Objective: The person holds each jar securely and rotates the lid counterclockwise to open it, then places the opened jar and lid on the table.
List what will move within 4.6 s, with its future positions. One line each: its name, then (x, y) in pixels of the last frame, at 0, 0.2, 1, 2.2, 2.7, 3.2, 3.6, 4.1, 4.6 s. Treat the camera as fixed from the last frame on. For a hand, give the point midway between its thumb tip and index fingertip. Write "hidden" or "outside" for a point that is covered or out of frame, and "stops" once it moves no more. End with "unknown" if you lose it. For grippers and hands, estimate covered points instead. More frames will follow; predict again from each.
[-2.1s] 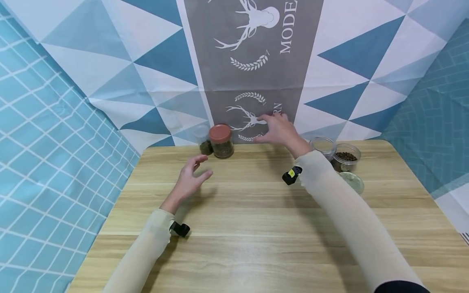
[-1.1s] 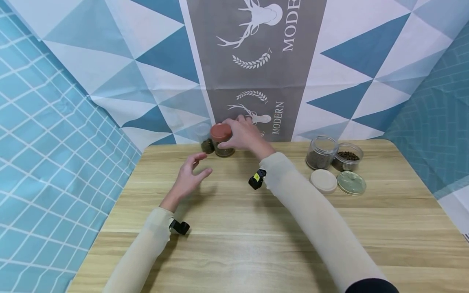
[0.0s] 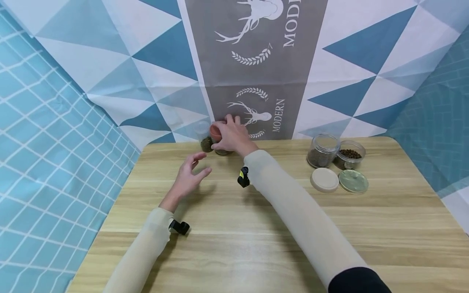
clear jar of coffee beans: (223, 151) (223, 152) (223, 152) (239, 159) (238, 161) (240, 158) (243, 150) (249, 151) (254, 164)
reddish-brown jar lid: (218, 130) (217, 131) (218, 130) (233, 143) (234, 144) (237, 140) (248, 134) (264, 142) (272, 157)
left hand: (203, 161) (203, 161) (203, 160) (206, 161) (205, 163) (207, 162) (207, 163) (210, 164) (221, 169)
right hand: (207, 134) (207, 135) (206, 135) (222, 150) (222, 150) (227, 145) (238, 137) (253, 144) (260, 158)

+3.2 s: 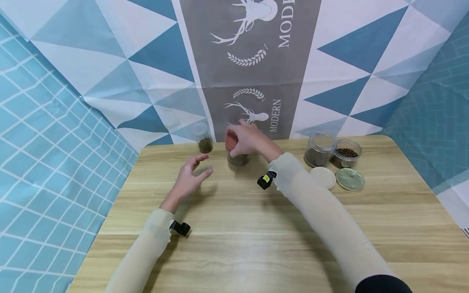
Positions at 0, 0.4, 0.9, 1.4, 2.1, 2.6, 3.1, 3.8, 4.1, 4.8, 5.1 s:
clear jar of coffee beans: (237, 158) (240, 150) (247, 151) (252, 164) (251, 175) (248, 181) (247, 181) (245, 181) (247, 182) (248, 187) (248, 191)
reddish-brown jar lid: (234, 141) (245, 135) (261, 142) (269, 157) (271, 170) (264, 175) (261, 177) (258, 176) (262, 179) (262, 183) (263, 187)
left hand: (204, 163) (205, 164) (208, 164) (219, 170) (241, 175) (251, 179) (250, 183) (248, 183) (250, 184) (251, 188) (253, 193)
right hand: (224, 146) (235, 138) (250, 144) (257, 158) (258, 172) (251, 179) (247, 181) (256, 173) (252, 179) (251, 185) (253, 192)

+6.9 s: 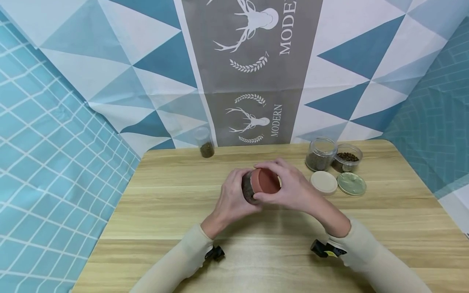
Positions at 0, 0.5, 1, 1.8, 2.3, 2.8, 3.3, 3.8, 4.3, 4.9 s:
clear jar of coffee beans: (250, 186) (250, 189) (251, 198) (247, 193) (245, 187) (248, 187) (248, 189) (250, 197) (251, 198) (246, 187)
reddish-brown jar lid: (265, 182) (265, 185) (266, 193) (260, 185) (258, 179) (264, 181) (263, 184) (265, 190) (265, 190) (260, 177)
left hand: (253, 189) (255, 191) (257, 200) (256, 196) (250, 187) (253, 189) (255, 190) (259, 199) (259, 200) (253, 187)
right hand: (251, 183) (251, 187) (254, 200) (250, 186) (257, 170) (252, 182) (252, 185) (255, 198) (253, 198) (258, 169)

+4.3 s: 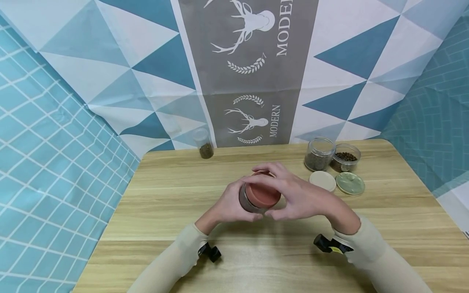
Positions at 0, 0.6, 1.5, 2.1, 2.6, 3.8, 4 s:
clear jar of coffee beans: (249, 199) (245, 187) (246, 189) (248, 198) (248, 196) (237, 183) (235, 182)
reddish-brown jar lid: (263, 190) (259, 177) (261, 182) (263, 192) (264, 190) (285, 167) (287, 166)
left hand: (258, 200) (252, 187) (252, 189) (256, 199) (256, 198) (239, 188) (237, 186)
right hand: (251, 198) (256, 170) (249, 186) (256, 200) (257, 198) (278, 175) (279, 173)

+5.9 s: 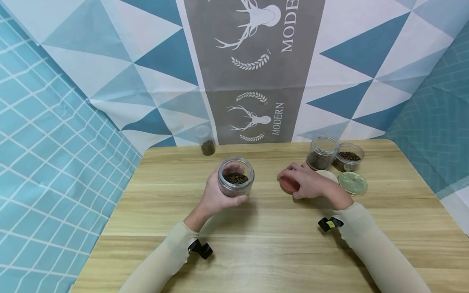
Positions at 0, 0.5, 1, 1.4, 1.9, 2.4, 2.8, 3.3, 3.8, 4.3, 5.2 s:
clear jar of coffee beans: (236, 178) (236, 178) (236, 178) (243, 178) (259, 181) (263, 182) (261, 183) (262, 183) (260, 183) (260, 180) (261, 173)
left hand: (239, 182) (239, 182) (240, 182) (245, 181) (258, 185) (262, 185) (262, 186) (262, 186) (261, 185) (260, 182) (256, 178)
right hand: (283, 189) (281, 187) (281, 172) (275, 166) (259, 175) (251, 184) (253, 186) (253, 185) (250, 186) (250, 182) (255, 173)

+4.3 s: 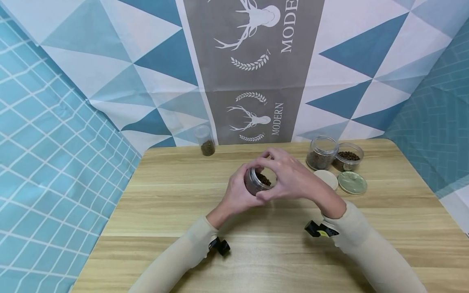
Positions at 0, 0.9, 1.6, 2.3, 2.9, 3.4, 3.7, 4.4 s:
clear jar of coffee beans: (259, 180) (261, 174) (278, 158) (283, 145) (286, 139) (287, 144) (288, 150) (289, 153)
left hand: (260, 182) (256, 178) (240, 173) (231, 174) (225, 175) stops
right hand: (250, 183) (255, 173) (270, 155) (275, 141) (277, 135) (277, 139) (278, 144) (278, 146)

